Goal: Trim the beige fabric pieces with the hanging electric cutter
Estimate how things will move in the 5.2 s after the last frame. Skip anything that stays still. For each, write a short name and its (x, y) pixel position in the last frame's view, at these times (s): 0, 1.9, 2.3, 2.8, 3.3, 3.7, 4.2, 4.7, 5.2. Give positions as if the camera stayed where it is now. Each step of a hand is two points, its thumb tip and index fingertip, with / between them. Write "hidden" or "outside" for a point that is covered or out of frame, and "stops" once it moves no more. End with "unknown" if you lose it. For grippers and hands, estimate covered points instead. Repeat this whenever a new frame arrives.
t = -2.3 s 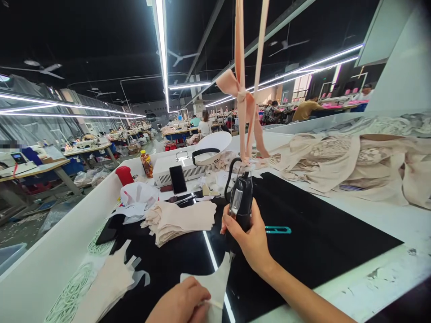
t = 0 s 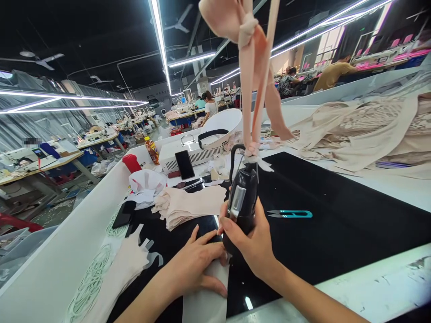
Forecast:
black electric cutter: (241, 206) (231, 223) (246, 210) (246, 217) (245, 211) (261, 226) (267, 223) (273, 220) (223, 201)
beige fabric piece: (206, 296) hidden (209, 287) (210, 284) (220, 284) (225, 290) (226, 289) (224, 286) (223, 280)
right hand: (219, 216)/(230, 205) (212, 240)/(219, 226) (221, 220)/(234, 212) (219, 225)/(231, 223) (225, 217)/(232, 199) (239, 233)/(243, 209) unknown

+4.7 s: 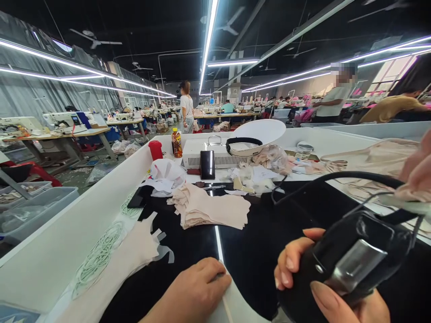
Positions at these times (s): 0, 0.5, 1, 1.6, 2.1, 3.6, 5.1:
black electric cutter: (347, 265) (263, 216) (265, 213) (276, 219) (275, 221) (303, 242) (401, 296)
beige fabric piece: (232, 308) (233, 300) (232, 302) (233, 304) (230, 304) (238, 311) (208, 298)
left hand: (223, 284)/(230, 284) (217, 282)/(232, 282) (212, 281)/(229, 282) (215, 282)/(231, 283) (211, 286)/(228, 287) (230, 309)/(239, 308) outside/(250, 316)
right hand: (310, 264)/(305, 235) (242, 219)/(253, 203) (236, 220)/(248, 211) (247, 226)/(255, 214) (245, 227)/(255, 218) (249, 244)/(264, 242) (305, 281)/(319, 262)

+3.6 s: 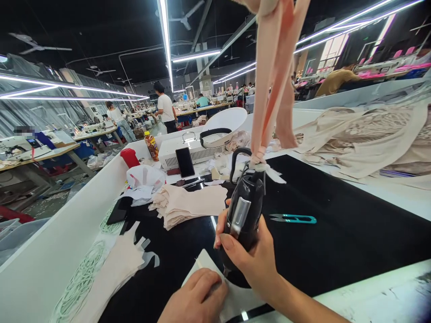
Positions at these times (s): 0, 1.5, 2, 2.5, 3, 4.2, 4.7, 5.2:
black electric cutter: (242, 218) (312, 241) (277, 229) (262, 228) (247, 224) (284, 183) stops
beige fabric piece: (226, 292) (199, 289) (198, 289) (198, 288) (198, 289) (221, 241) (205, 208) (198, 198)
left hand: (217, 292)/(227, 288) (229, 304)/(238, 291) (227, 302)/(239, 291) (225, 302)/(241, 290) (229, 299)/(242, 288) (200, 232)/(197, 227) (179, 183)/(180, 181) (180, 187)/(177, 186)
right hand: (215, 230)/(228, 225) (259, 249)/(269, 230) (237, 236)/(253, 228) (232, 234)/(245, 221) (226, 230)/(236, 214) unknown

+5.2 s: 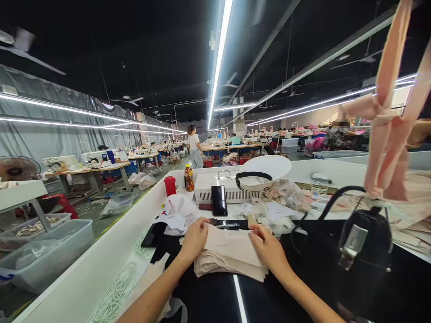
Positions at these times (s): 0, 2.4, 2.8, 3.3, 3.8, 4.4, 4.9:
beige fabric piece: (148, 281) outside outside outside outside outside outside
left hand: (213, 225)/(209, 223) outside outside outside outside outside outside

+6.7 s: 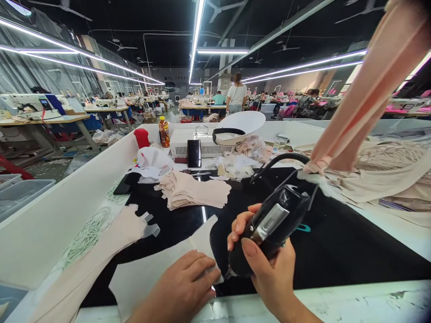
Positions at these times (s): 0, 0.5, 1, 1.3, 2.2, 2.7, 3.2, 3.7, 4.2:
black electric cutter: (271, 226) (270, 228) (268, 228) (269, 227) (268, 228) (268, 228) (268, 227) (265, 223) (261, 223)
right hand: (244, 235)/(251, 214) (243, 236)/(250, 215) (242, 234)/(250, 214) (242, 232)/(250, 213) (241, 233)/(250, 214) (240, 232)/(251, 214) (241, 232)/(250, 215) (238, 226)/(248, 209) (234, 223)/(245, 210)

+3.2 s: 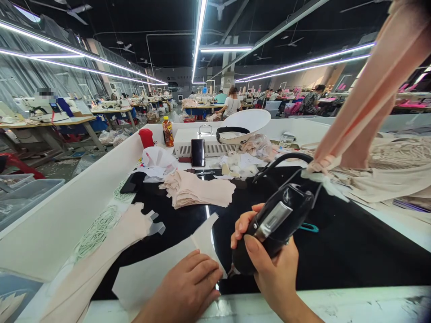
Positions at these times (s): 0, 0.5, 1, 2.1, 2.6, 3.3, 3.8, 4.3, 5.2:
black electric cutter: (273, 225) (270, 221) (267, 221) (276, 199) (262, 195) (263, 195) (258, 191) (260, 192) (263, 198)
beige fabric piece: (166, 274) (166, 274) (165, 274) hidden (161, 265) (158, 268) stops
right hand: (246, 231)/(254, 213) (243, 224)/(253, 208) (238, 221)/(250, 209) (249, 196)/(258, 195) (238, 198)/(246, 193) (237, 199)/(248, 194) (234, 193)/(243, 188) (235, 194)/(244, 189) (238, 200)/(249, 193)

